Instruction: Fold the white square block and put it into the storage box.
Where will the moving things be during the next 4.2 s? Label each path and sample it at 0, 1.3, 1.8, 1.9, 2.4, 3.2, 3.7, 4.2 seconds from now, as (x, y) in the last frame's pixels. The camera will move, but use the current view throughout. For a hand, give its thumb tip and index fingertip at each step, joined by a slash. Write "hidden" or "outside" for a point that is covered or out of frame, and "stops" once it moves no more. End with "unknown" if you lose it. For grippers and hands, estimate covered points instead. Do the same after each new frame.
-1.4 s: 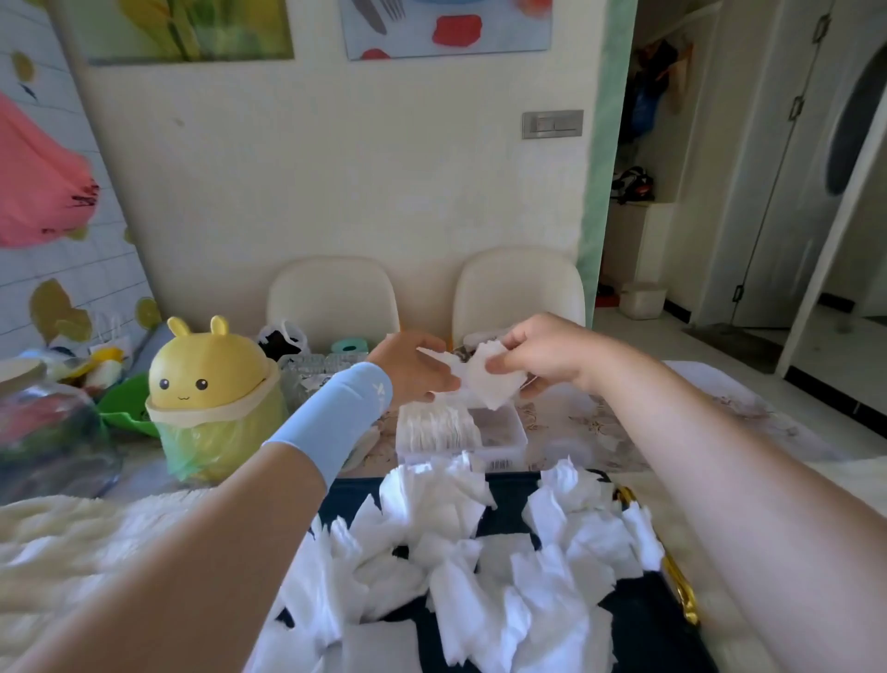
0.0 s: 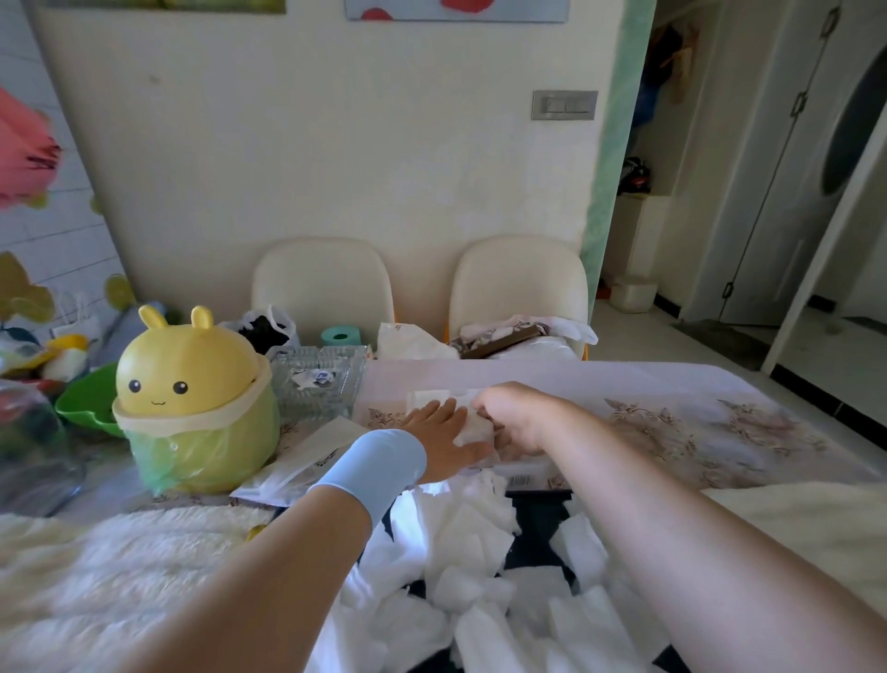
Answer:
white square cotton pad: hidden (569, 512) (520, 512) (484, 503) (465, 521) hidden hidden hidden
white square cotton pad: (589, 631) (589, 631) (589, 631) (589, 631) (565, 555) (517, 508) (507, 532) (471, 499)
left hand: (485, 443)/(462, 402) (546, 502)/(543, 487) (515, 541)/(509, 521) (480, 527)/(484, 517) (460, 526)/(470, 524) (486, 517)/(520, 517) (517, 549)/(524, 527) (469, 515)/(479, 514)
right hand: (477, 413)/(465, 424) (559, 517)/(549, 463) (543, 512)/(541, 484) (554, 538)/(549, 517) (576, 563)/(568, 553) (518, 511)/(520, 485) (501, 535)/(495, 496) (556, 614)/(525, 581)

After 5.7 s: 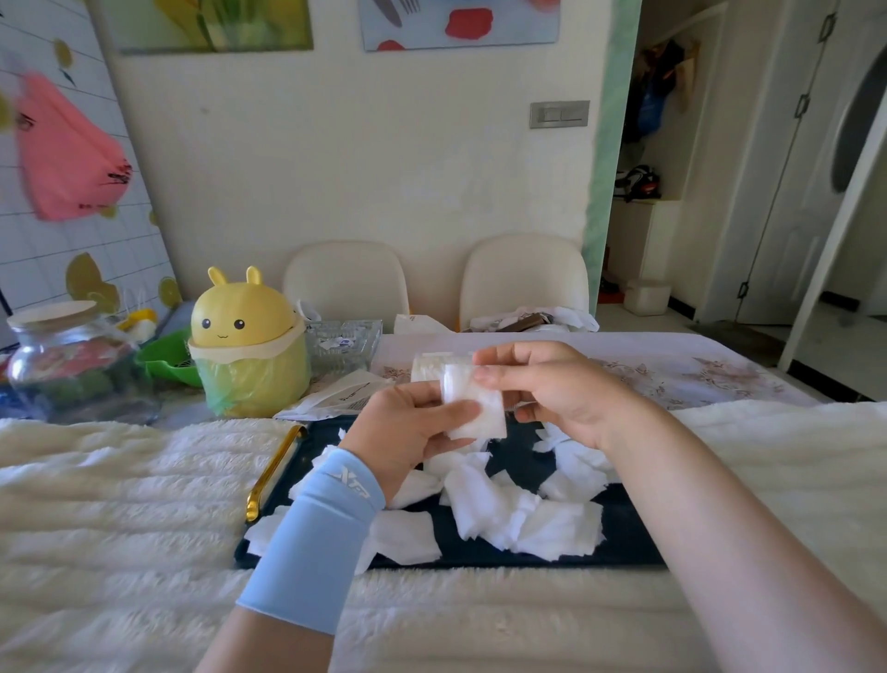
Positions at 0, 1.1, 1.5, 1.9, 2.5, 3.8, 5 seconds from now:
white square cotton pad: (474, 402) (453, 401) (450, 393) hidden hidden hidden hidden
white square cotton pad: (560, 529) (516, 421) (497, 373) (471, 389) (484, 384) (474, 352) (504, 349)
left hand: (475, 406)/(479, 400) (442, 384)/(447, 394) (442, 379)/(445, 390) (447, 372)/(468, 384) (467, 385)/(466, 372) (481, 371)/(478, 349) (496, 346)/(493, 332)
right hand: (472, 375)/(468, 367) (511, 422)/(512, 410) (485, 366)/(486, 358) (457, 374)/(480, 377) (484, 388)/(478, 385) (487, 356)/(499, 362) (520, 342)/(529, 368)

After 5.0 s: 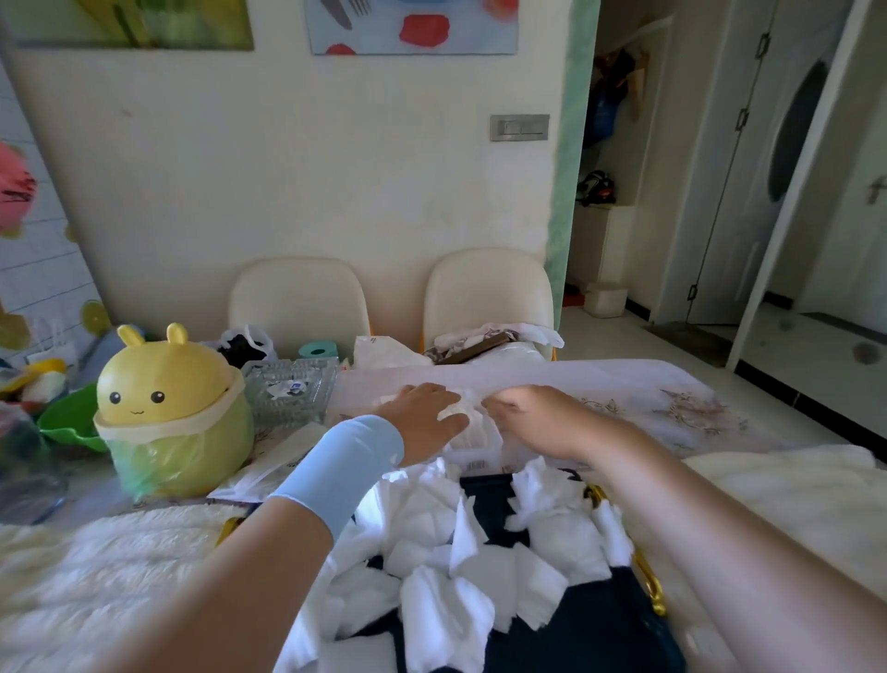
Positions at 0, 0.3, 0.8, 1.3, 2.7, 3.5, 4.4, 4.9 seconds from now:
white square cotton pad: hidden hidden (479, 529) (457, 473) (348, 517) (328, 520) hidden hidden
white square cotton pad: hidden hidden hidden hidden (419, 629) (400, 504) (371, 542) (378, 545)
left hand: (462, 412)/(458, 389) (485, 575)/(445, 478) (422, 567)/(398, 473) (404, 541)/(400, 496) (316, 497)/(334, 507) (316, 512)/(324, 521) (350, 517)/(364, 522) (378, 562)/(382, 529)
right hand: (488, 404)/(499, 430) (475, 503)/(497, 489) (512, 532)/(441, 509) (466, 460)/(500, 484) (382, 509)/(429, 514) (411, 504)/(390, 488) (359, 515)/(354, 496) (368, 526)/(367, 492)

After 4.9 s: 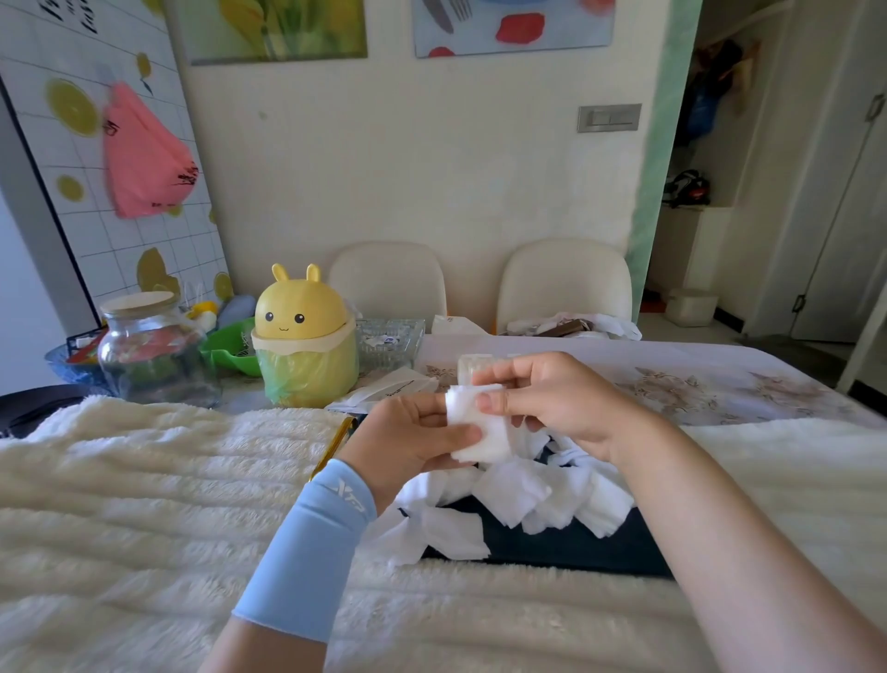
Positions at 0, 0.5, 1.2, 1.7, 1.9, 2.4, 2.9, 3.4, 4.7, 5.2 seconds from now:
white square cotton pad: (478, 422) (434, 398) hidden hidden hidden hidden hidden hidden hidden hidden
white square cotton pad: (510, 490) (510, 496) (468, 402) (470, 402) (474, 395) (471, 400) (445, 406) (430, 403) hidden hidden
white square cotton pad: hidden hidden (511, 466) (511, 466) (511, 466) (511, 466) (511, 466) (510, 395) (456, 405) (456, 403)
left hand: (478, 434)/(480, 415) (438, 404)/(436, 392) (441, 391)/(460, 399) (454, 398)/(464, 403) (443, 396)/(458, 400) (446, 393)/(466, 397) (445, 403)/(447, 404) (429, 397)/(431, 403) (434, 401)/(452, 402) (438, 369)/(463, 394)
right hand: (471, 405)/(470, 384) (514, 493)/(469, 468) (470, 396)/(480, 384) (474, 372)/(475, 375) (494, 362)/(490, 366) (468, 370)/(479, 374) (498, 396)/(506, 409) (505, 389)/(496, 382) (458, 398)/(466, 394) (454, 392)/(477, 381)

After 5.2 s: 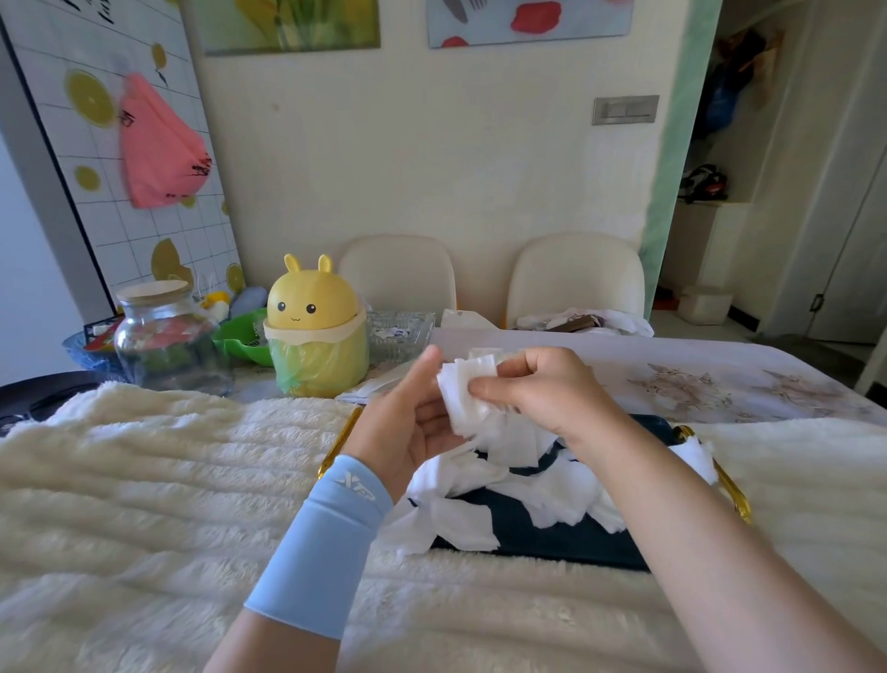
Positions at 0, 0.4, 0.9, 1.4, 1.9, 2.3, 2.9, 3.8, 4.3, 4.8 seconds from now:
white square cotton pad: (557, 493) (557, 493) (548, 465) (547, 484) (489, 388) (476, 401) (459, 396) (456, 400) (458, 415) (460, 422)
left hand: (450, 360)/(475, 386) (458, 406)/(462, 396) (457, 401)/(465, 398) (451, 399)/(457, 399) (449, 394)/(460, 398) (461, 370)/(476, 391) (461, 399)/(457, 392) (449, 395)/(450, 396) (450, 380)/(459, 395) (446, 389)/(458, 396)
right hand: (466, 383)/(489, 373) (526, 416)/(512, 407) (557, 463)/(540, 438) (547, 494)/(518, 464) (484, 388)/(494, 383) (466, 386)/(483, 364) (517, 444)/(493, 416) (519, 413)/(506, 412) (466, 402)/(454, 379) (459, 405)/(454, 384)

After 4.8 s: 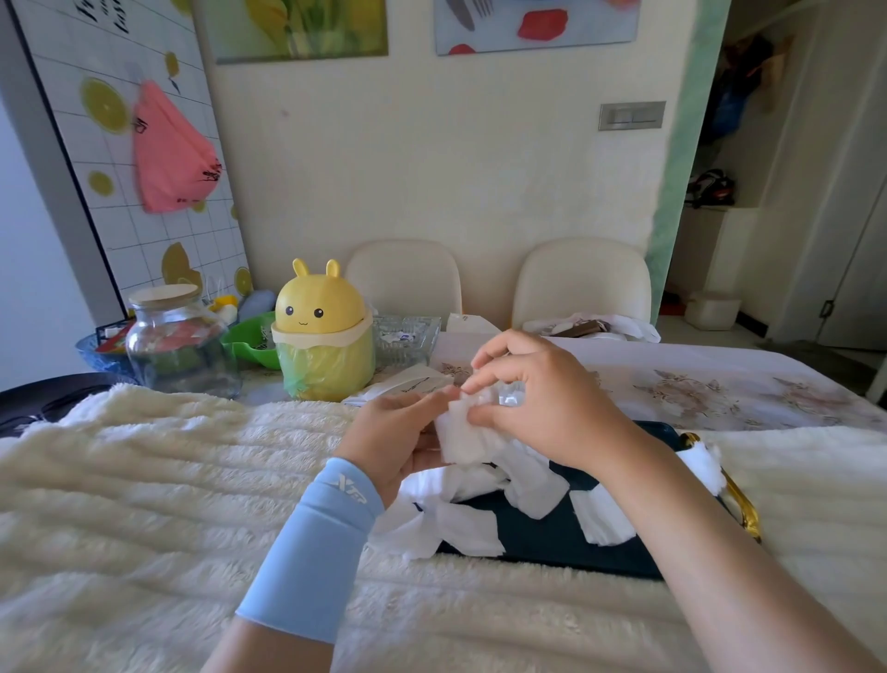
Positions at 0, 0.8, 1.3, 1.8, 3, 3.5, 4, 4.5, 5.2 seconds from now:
white square cotton pad: hidden (500, 381) (489, 400) (484, 429) (595, 313) (577, 340) (566, 360) (555, 363) (539, 368)
left hand: (452, 394)/(464, 401) (450, 393)/(457, 412) (462, 392)/(472, 410) (464, 396)/(474, 412) (578, 337)/(582, 338) (571, 358)/(550, 356) (554, 375)/(547, 366) (551, 375)/(539, 366) (533, 392)/(530, 360)
right hand: (465, 411)/(460, 390) (507, 371)/(507, 364) (500, 407)/(486, 370) (490, 417)/(491, 403) (603, 305)/(603, 301) (581, 332)/(579, 346) (570, 366)/(589, 359) (549, 357)/(557, 348) (536, 368)/(549, 339)

